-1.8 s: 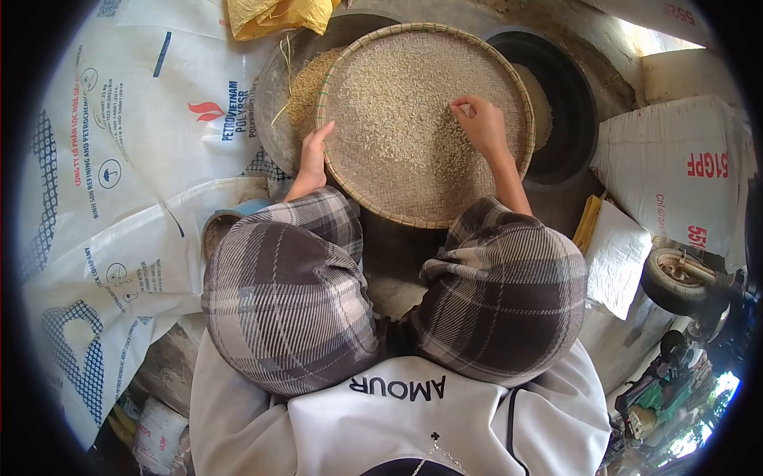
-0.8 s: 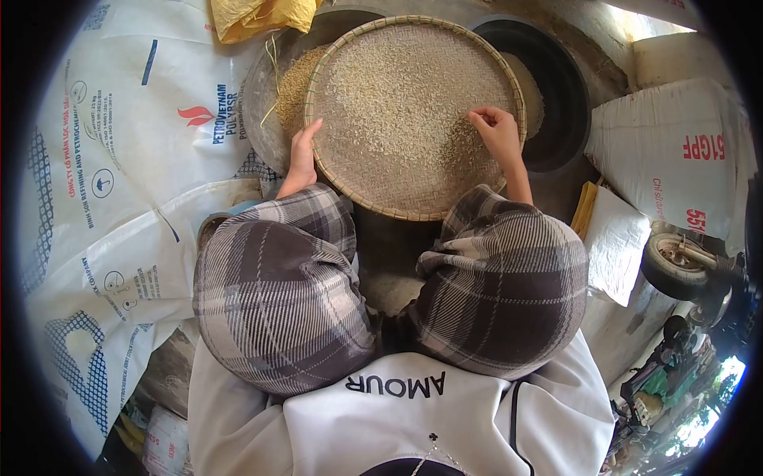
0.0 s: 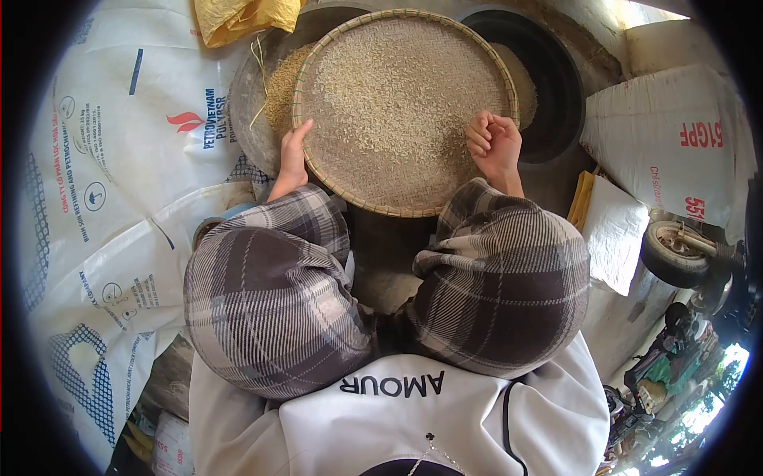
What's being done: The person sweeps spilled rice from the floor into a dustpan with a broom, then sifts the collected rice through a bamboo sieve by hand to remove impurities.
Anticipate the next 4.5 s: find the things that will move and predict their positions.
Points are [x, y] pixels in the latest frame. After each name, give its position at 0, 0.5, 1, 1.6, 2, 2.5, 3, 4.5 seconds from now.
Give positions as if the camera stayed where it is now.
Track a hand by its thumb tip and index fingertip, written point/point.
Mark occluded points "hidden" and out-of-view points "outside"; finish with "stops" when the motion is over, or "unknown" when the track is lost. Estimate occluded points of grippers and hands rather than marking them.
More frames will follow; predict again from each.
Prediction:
round woven bamboo sieve: [405, 113] [406, 113] [406, 113] [405, 113] [403, 114] [402, 113] [434, 111] [419, 112]
left hand: [308, 121]/[319, 119] [307, 122]/[319, 118] [307, 121]/[319, 120] [307, 121]/[320, 118] [308, 121]/[319, 120] [310, 122]/[318, 123] [344, 119]/[350, 116] [319, 125]/[325, 121]
right hand: [494, 112]/[488, 121] [457, 114]/[466, 115] [483, 112]/[483, 120] [479, 118]/[483, 122] [479, 106]/[477, 116] [339, 15]/[325, 28] [537, 114]/[533, 114] [528, 107]/[529, 100]

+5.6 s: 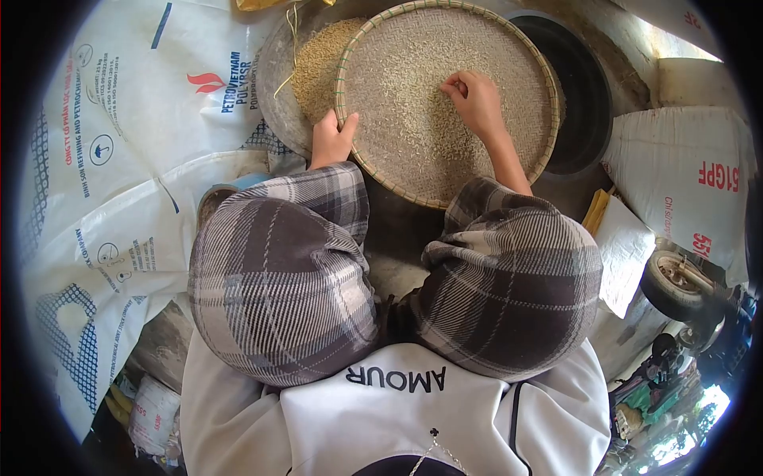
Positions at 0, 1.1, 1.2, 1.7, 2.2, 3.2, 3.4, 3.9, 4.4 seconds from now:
right hand: [445, 88]/[452, 84] [450, 85]/[458, 86] [456, 84]/[461, 87] [485, 86]/[482, 90] [470, 93]/[477, 93] [479, 90]/[485, 93] [515, 93]/[509, 102] [497, 84]/[498, 86] [491, 86]/[497, 87]

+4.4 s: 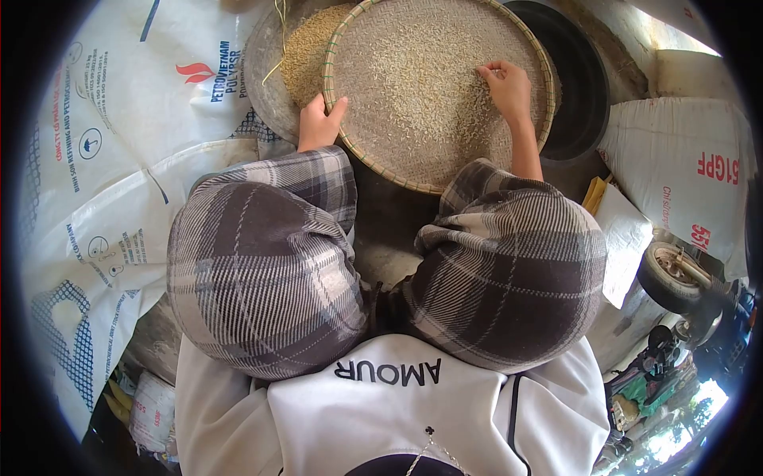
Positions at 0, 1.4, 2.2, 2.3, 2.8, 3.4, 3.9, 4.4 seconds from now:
round woven bamboo sieve: [439, 88] [440, 89] [436, 87] [435, 87] [432, 88] [442, 79] [403, 63] [416, 67]
left hand: [345, 99]/[337, 105] [345, 99]/[338, 107] [349, 103]/[337, 106] [348, 103]/[337, 106] [339, 97]/[341, 94] [336, 82]/[341, 74] [305, 78]/[307, 56] [320, 90]/[320, 62]
right hand: [484, 69]/[490, 70] [539, 82]/[534, 93] outside outside [508, 113]/[508, 111] [554, 105]/[556, 99] [528, 102]/[531, 95] [538, 102]/[540, 96]

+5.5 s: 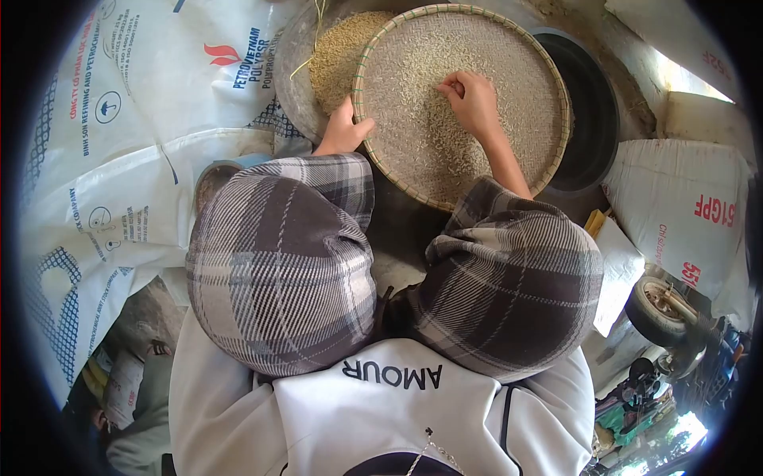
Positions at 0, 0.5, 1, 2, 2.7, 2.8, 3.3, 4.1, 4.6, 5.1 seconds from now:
right hand: [443, 89]/[450, 86] [483, 83]/[473, 86] [450, 89]/[457, 90] [460, 96]/[467, 99] [504, 95]/[498, 104] [492, 88]/[483, 98] [460, 103]/[468, 101] [478, 114]/[474, 115] [468, 109]/[474, 112] [469, 112]/[472, 109]

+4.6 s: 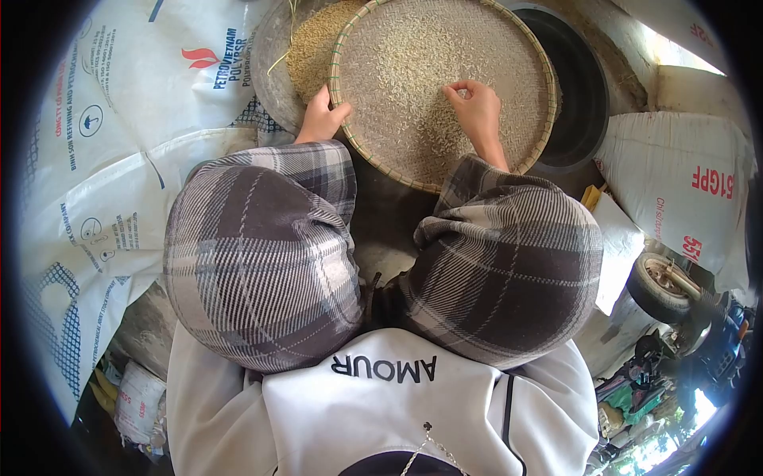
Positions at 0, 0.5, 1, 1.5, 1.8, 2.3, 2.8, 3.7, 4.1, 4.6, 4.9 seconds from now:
right hand: [447, 88]/[454, 90] [448, 90]/[451, 87] [492, 90]/[487, 101] [466, 88]/[471, 90] [464, 89]/[470, 90] [506, 91]/[503, 99] [473, 92]/[477, 95] [484, 96]/[488, 95] [484, 96]/[487, 95] [506, 92]/[502, 95] [488, 92]/[492, 90]

